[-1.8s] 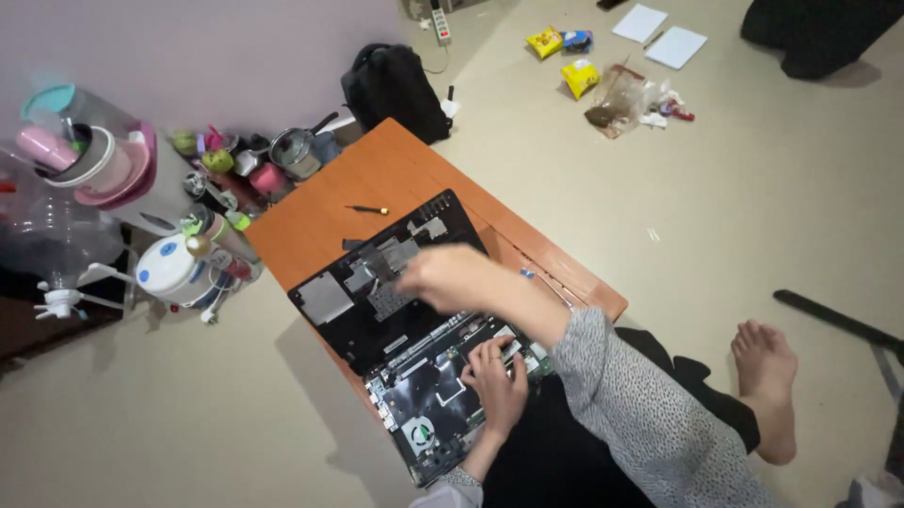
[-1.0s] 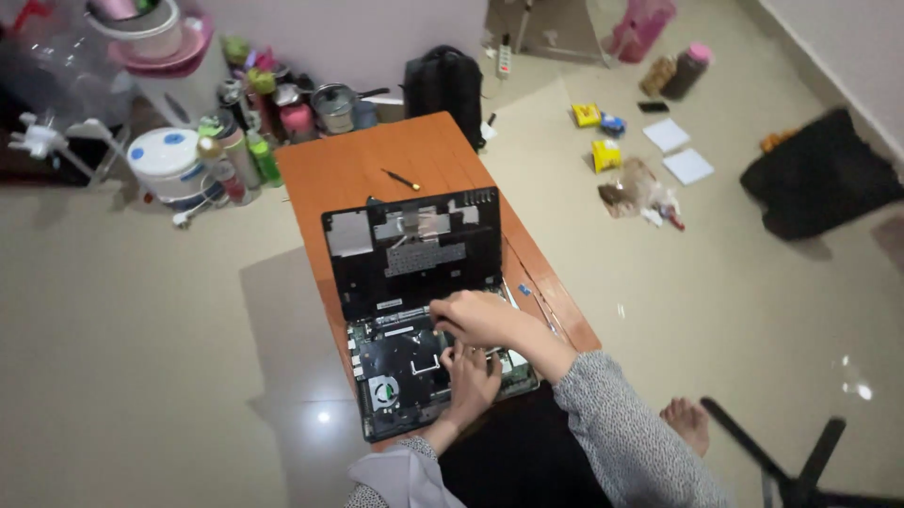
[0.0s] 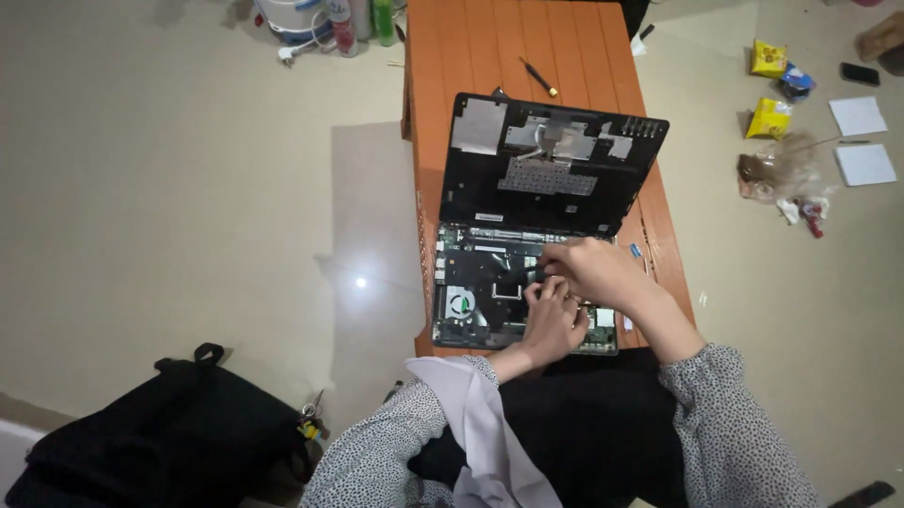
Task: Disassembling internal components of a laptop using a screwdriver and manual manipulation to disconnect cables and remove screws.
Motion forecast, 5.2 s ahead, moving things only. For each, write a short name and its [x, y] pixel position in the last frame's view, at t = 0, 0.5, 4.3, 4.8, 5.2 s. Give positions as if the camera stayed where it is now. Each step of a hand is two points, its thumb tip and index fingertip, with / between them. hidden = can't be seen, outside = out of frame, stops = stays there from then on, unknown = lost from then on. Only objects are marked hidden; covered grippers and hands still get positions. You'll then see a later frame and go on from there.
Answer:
black precision screwdriver with blue cap: [542, 267] [553, 251] hidden hidden [513, 274]
right hand: [552, 270]/[550, 268] [556, 258]/[552, 257] [530, 308]/[522, 295] [511, 320]/[512, 304] [516, 318]/[510, 308]

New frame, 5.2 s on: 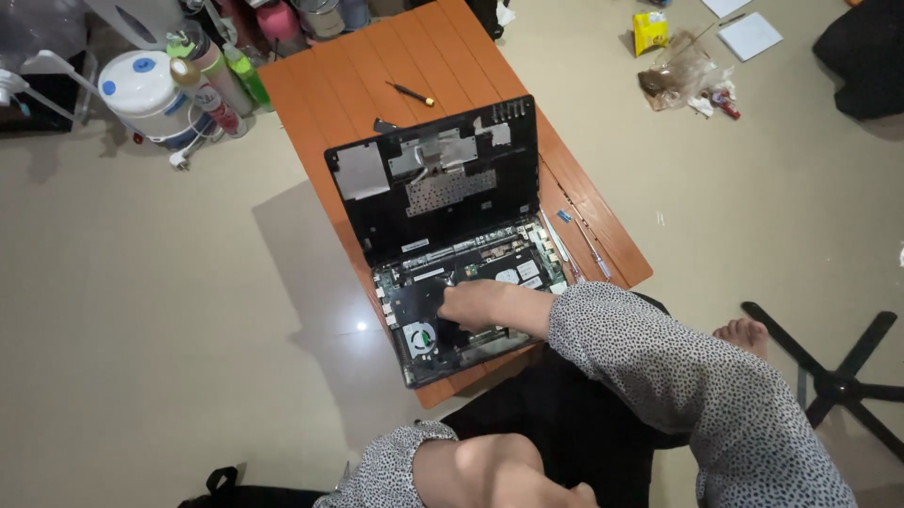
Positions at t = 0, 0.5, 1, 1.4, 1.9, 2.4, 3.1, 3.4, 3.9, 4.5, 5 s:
black precision screwdriver with blue cap: [449, 285] [454, 290] [458, 295] [436, 277] [438, 273] [433, 264] [428, 268] [424, 269] [421, 265] [417, 283] [419, 274]
left hand: [533, 479]/[539, 488] [426, 296]/[454, 290] [406, 302]/[387, 278] [408, 305]/[392, 280] [412, 302]/[402, 280] [414, 300]/[399, 289] [410, 301]/[390, 289] [408, 301]/[397, 287] [412, 303]/[414, 281] [411, 304]/[413, 283] [408, 290]/[410, 279]
right hand: [468, 324]/[460, 317] [470, 314]/[479, 317] [481, 309]/[463, 307] [443, 286]/[429, 279] [431, 276]/[422, 271] [429, 274]/[420, 267] [425, 275]/[419, 272] [423, 274]/[415, 274] [417, 274]/[413, 273] [422, 288]/[414, 286] [419, 281]/[415, 281]

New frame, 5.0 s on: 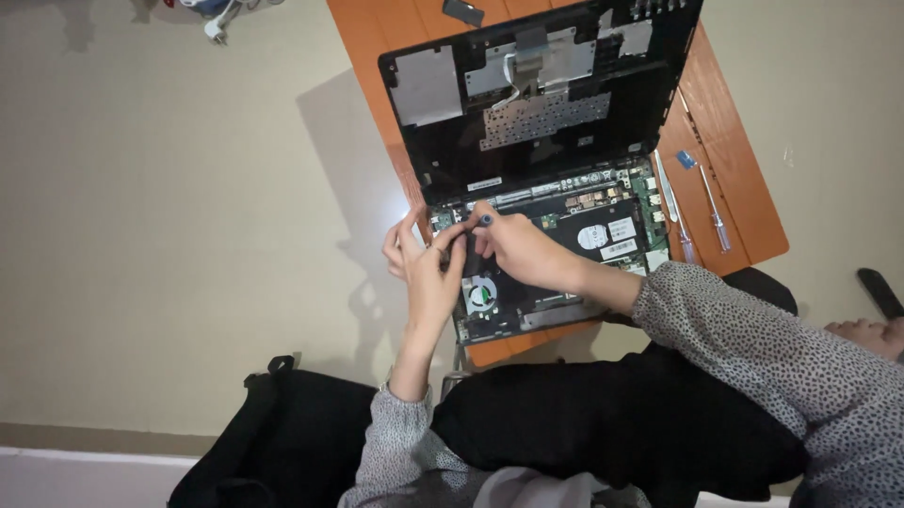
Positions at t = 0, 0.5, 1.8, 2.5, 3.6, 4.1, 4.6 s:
black precision screwdriver with blue cap: [480, 222] [478, 212] [463, 210] [464, 210] [462, 206] [464, 208] [468, 214]
right hand: [479, 231]/[473, 228] [476, 223]/[473, 221] [467, 225]/[468, 216] [466, 227]/[461, 207] [467, 225]/[461, 211] [465, 226]/[463, 214] [466, 228]/[467, 218]

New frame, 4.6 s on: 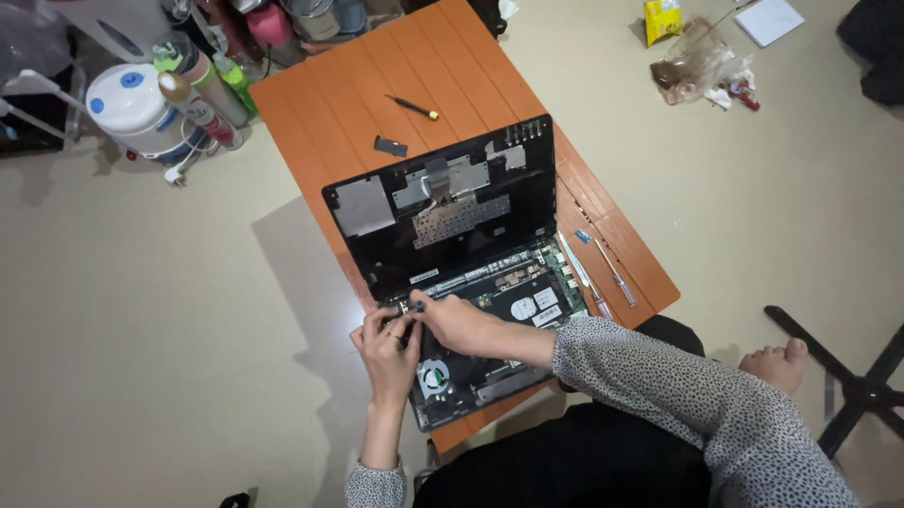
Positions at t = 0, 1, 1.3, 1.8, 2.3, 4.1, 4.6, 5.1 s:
black precision screwdriver with blue cap: [417, 308] [428, 310] [422, 311] [433, 299] [441, 298] hidden hidden [891, 309]
left hand: [418, 323]/[416, 320] [429, 321]/[418, 316] [421, 320]/[418, 316] [409, 343]/[386, 320] [417, 352]/[388, 324] [399, 345]/[378, 323] [398, 345]/[378, 322] [405, 353]/[383, 332]
right hand: [417, 320]/[417, 311] [427, 322]/[426, 310] [417, 321]/[426, 316] [426, 313]/[430, 307] [437, 313]/[430, 308] unknown

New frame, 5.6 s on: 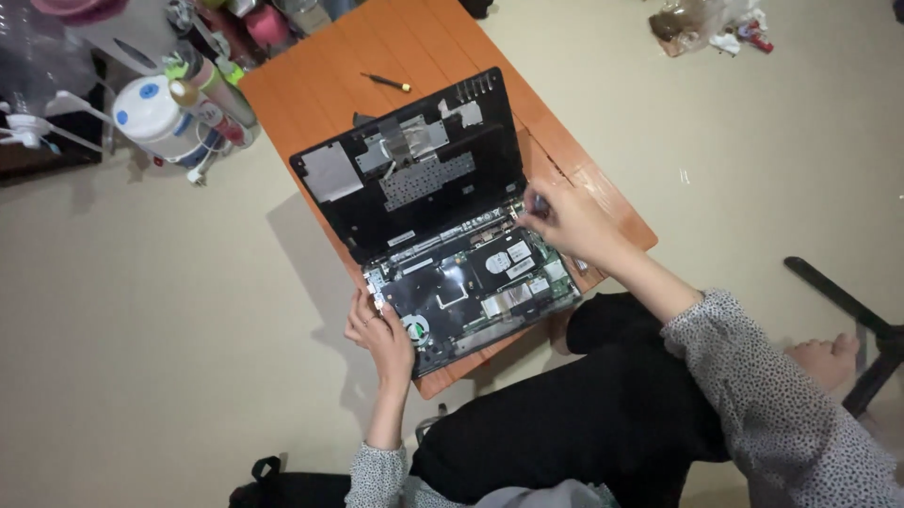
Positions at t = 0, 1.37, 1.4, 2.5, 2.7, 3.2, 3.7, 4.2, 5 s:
black precision screwdriver with blue cap: [537, 206] [531, 234] [530, 233] [531, 231] [532, 230] [523, 235] [546, 197] [544, 230] [527, 183]
right hand: [521, 223]/[528, 209] [527, 242]/[525, 240] [527, 243]/[525, 241] [528, 240]/[528, 242] [530, 241]/[530, 244] [526, 247]/[526, 245] [533, 209]/[527, 200] [537, 245]/[536, 241] [540, 194]/[532, 189]

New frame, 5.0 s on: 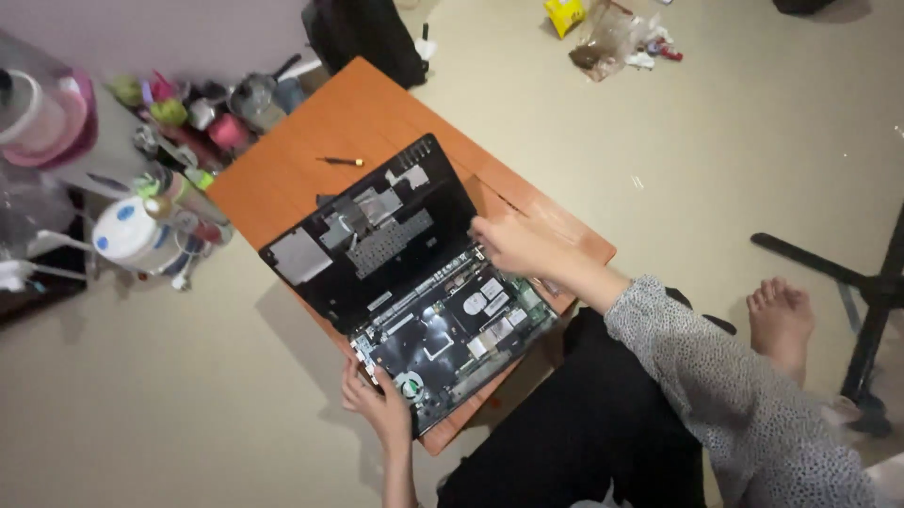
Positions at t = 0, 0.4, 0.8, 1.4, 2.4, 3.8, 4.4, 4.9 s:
black precision screwdriver with blue cap: [475, 236] [497, 204] [499, 203] [496, 205] [478, 305] [483, 277] [507, 229] [512, 262]
right hand: [489, 242]/[481, 240] [502, 230]/[504, 228] [508, 225]/[513, 225] [499, 238]/[508, 233] [476, 320]/[479, 317] [488, 286]/[482, 283] [534, 251]/[523, 240] [539, 270]/[532, 256]

